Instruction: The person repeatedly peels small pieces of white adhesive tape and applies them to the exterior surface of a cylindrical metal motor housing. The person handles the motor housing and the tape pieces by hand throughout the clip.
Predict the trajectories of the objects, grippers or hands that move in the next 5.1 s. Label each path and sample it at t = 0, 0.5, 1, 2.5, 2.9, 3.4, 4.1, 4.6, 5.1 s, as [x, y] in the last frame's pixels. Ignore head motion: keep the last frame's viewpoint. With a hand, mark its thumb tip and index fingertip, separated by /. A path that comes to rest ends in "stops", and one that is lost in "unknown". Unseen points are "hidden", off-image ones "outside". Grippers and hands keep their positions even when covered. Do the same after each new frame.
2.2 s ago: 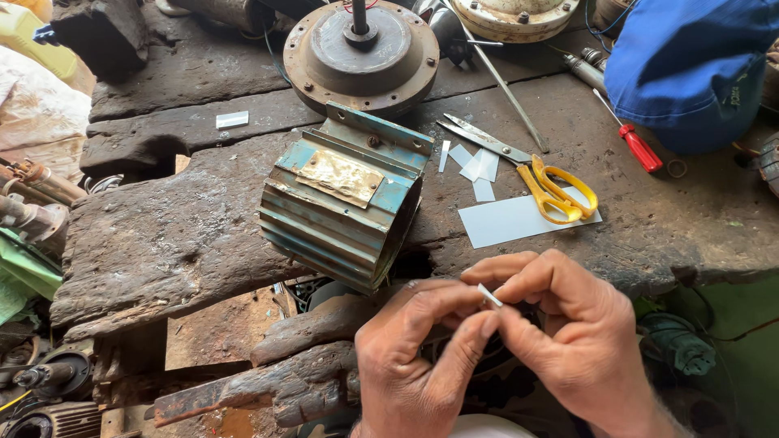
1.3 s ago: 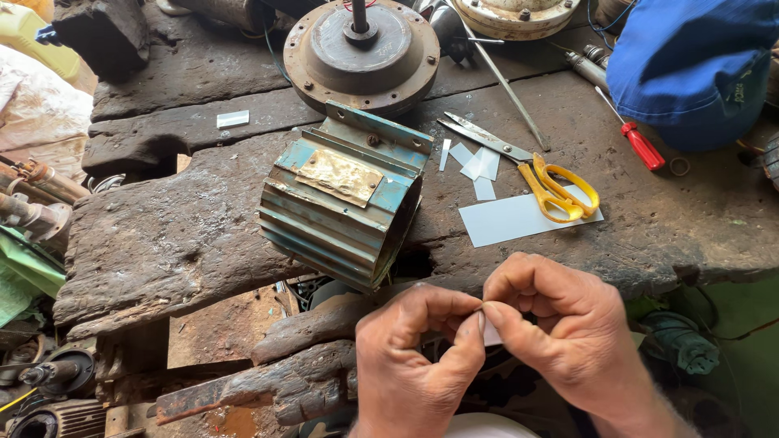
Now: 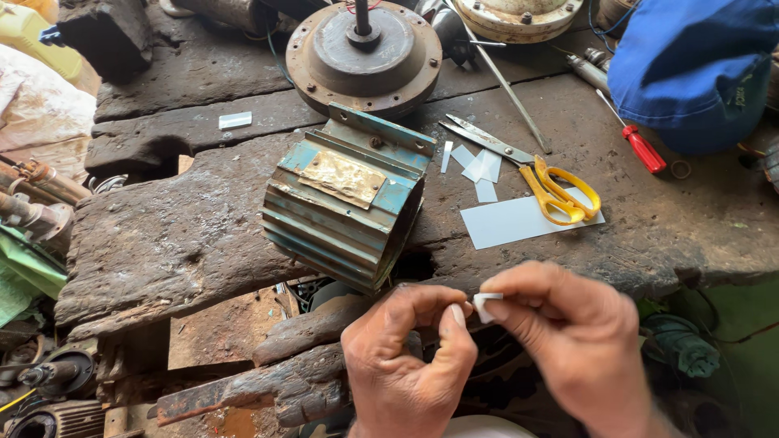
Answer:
small white tape piece: [487, 305] [491, 312] [463, 307] hidden hidden hidden hidden hidden hidden
small white tape piece: [486, 191] [486, 191] [486, 191] [486, 191] [486, 191] [486, 191] [434, 254] [438, 250] [472, 302]
left hand: [462, 312]/[456, 298] [489, 331]/[484, 304] [458, 318]/[444, 293] [300, 218]/[334, 216] [298, 218]/[334, 217] [296, 219]/[327, 214] [299, 228]/[271, 190] [427, 344]/[389, 331] [476, 317]/[462, 288]
right hand: [494, 308]/[494, 289] [494, 310]/[483, 296] [473, 326]/[467, 291] [404, 243]/[398, 218] [407, 241]/[399, 225] [402, 256]/[399, 242] [452, 322]/[452, 273] [441, 323]/[445, 254] [489, 301]/[485, 282]

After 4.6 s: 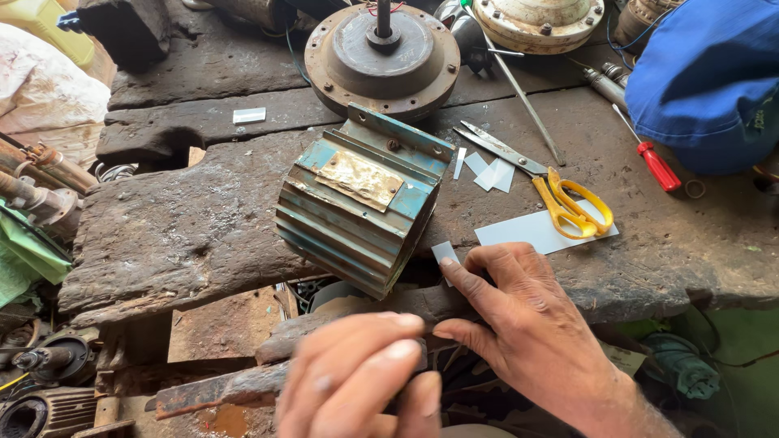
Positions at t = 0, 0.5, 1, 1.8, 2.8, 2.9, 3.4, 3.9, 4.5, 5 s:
small white tape piece: [446, 257] [479, 311] [488, 318] [495, 340] [498, 304] [488, 303] [491, 327] [496, 335] [492, 319] [489, 315]
left hand: [434, 352]/[397, 336] [482, 326]/[470, 296] [478, 314]/[474, 290] [483, 325]/[484, 310] [496, 327]/[482, 302] [493, 323]/[483, 297] [487, 315]/[484, 297] [494, 325]/[481, 317] [488, 319]/[479, 315] [472, 315]/[461, 283]
right hand: [444, 330]/[452, 261] [495, 311]/[492, 291] [499, 316]/[496, 284] [508, 329]/[503, 311] [501, 329]/[510, 311] [488, 334]/[494, 313] [503, 320]/[505, 301] [499, 318]/[502, 311] [494, 329]/[494, 317] [494, 330]/[495, 310]

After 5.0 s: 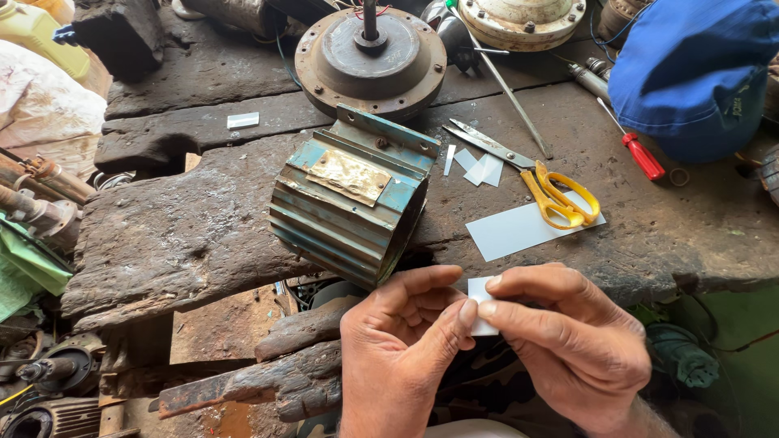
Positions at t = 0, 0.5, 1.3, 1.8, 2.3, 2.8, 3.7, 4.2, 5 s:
small white tape piece: [482, 305] [480, 325] [489, 334] [495, 301] [484, 314] [488, 324] [471, 310] [502, 314] [454, 279]
left hand: [467, 307]/[455, 276] [475, 316]/[473, 297] [482, 323]/[479, 307] [489, 318]/[474, 300] [486, 308]/[475, 296] [485, 315]/[474, 311] [470, 309]/[458, 305] [481, 328]/[482, 285] [433, 299]/[401, 276]
right hand: [488, 320]/[488, 300] [496, 318]/[492, 296] [502, 317]/[495, 305] [501, 312]/[506, 300] [501, 313]/[500, 300] [489, 312]/[495, 302] [474, 322]/[478, 306] [512, 300]/[494, 287] [464, 298]/[457, 263]

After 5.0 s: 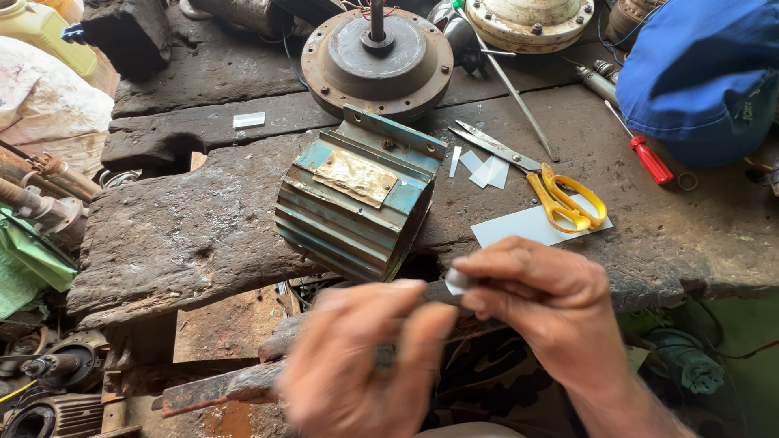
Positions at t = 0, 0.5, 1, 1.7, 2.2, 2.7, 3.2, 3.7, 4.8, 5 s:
teal finned motor housing: [358, 198] [356, 203] [353, 206] [353, 206] [356, 206] [353, 205] [351, 205] [358, 210] [460, 215] [461, 216]
left hand: [437, 302]/[405, 279] [330, 183]/[326, 218] [326, 197]/[326, 224] [323, 196]/[333, 206] [325, 197]/[336, 208] [324, 196]/[331, 208] [321, 195]/[332, 215] [334, 219]/[333, 222] [518, 284]/[353, 192] [518, 284]/[353, 186]
right hand: [467, 301]/[461, 266] [406, 253]/[398, 235] [399, 258]/[387, 244] [393, 255]/[389, 237] [403, 254]/[392, 234] [395, 262]/[393, 247] [399, 265]/[390, 243] [406, 273]/[392, 253] [508, 261]/[481, 234] [507, 257]/[480, 225]

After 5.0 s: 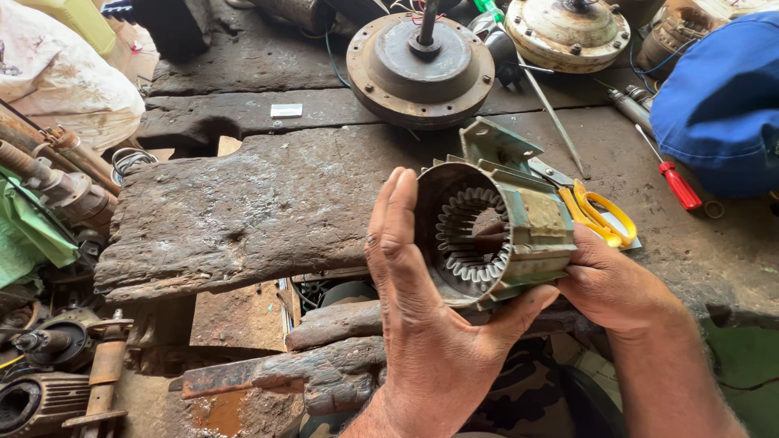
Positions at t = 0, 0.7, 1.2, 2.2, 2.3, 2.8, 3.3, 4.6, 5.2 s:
teal finned motor housing: [492, 224] [494, 221] [480, 230] [407, 208] [401, 208] [401, 209] [405, 209] [413, 179] [413, 179]
small white tape piece: [523, 182] [523, 182] [523, 182] [523, 182] [523, 182] [523, 182] [523, 182] [518, 299] [524, 329]
left hand: [552, 294]/[402, 182] [555, 292]/[425, 200] [532, 298]/[432, 246] [373, 253]/[384, 233] [359, 247]/[371, 230] [354, 251]/[365, 234] [370, 255]/[363, 203] [449, 319]/[439, 294] [496, 328]/[490, 301]
right hand: [526, 270]/[501, 236] [540, 275]/[515, 225] [539, 271]/[512, 247] [452, 301]/[446, 267] [448, 304]/[440, 262] [439, 303]/[431, 263] [490, 232]/[512, 180] [533, 326]/[525, 303] [515, 333]/[506, 300]

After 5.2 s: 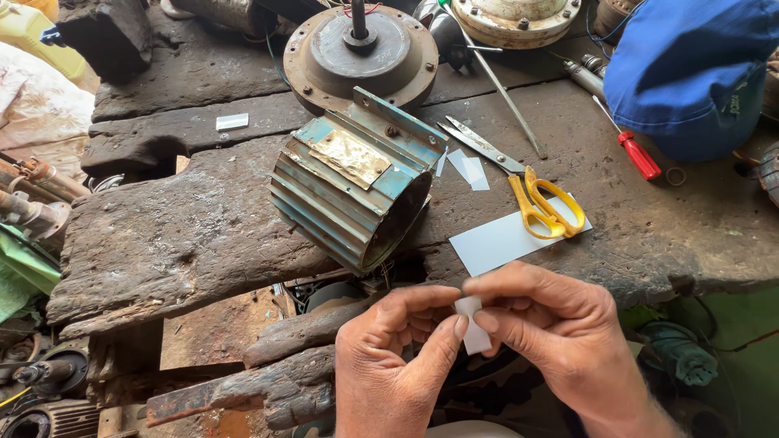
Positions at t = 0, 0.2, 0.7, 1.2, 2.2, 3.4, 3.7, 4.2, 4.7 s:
small white tape piece: [473, 325] [476, 330] [484, 341] [486, 348] [472, 335] [470, 322] [465, 312] [455, 309] [467, 333]
left hand: [462, 321]/[456, 294] [464, 321]/[465, 303] [472, 328]/[470, 312] [474, 332]/[475, 318] [473, 318]/[461, 304] [469, 318]/[460, 314] [469, 315]/[457, 311] [447, 301]/[434, 272] [462, 320]/[464, 303]
right hand: [484, 323]/[473, 291] [490, 321]/[484, 296] [493, 328]/[491, 309] [498, 327]/[489, 316] [489, 318]/[489, 307] [486, 324]/[478, 310] [480, 327]/[479, 315] [477, 331]/[470, 313] [486, 324]/[484, 305]

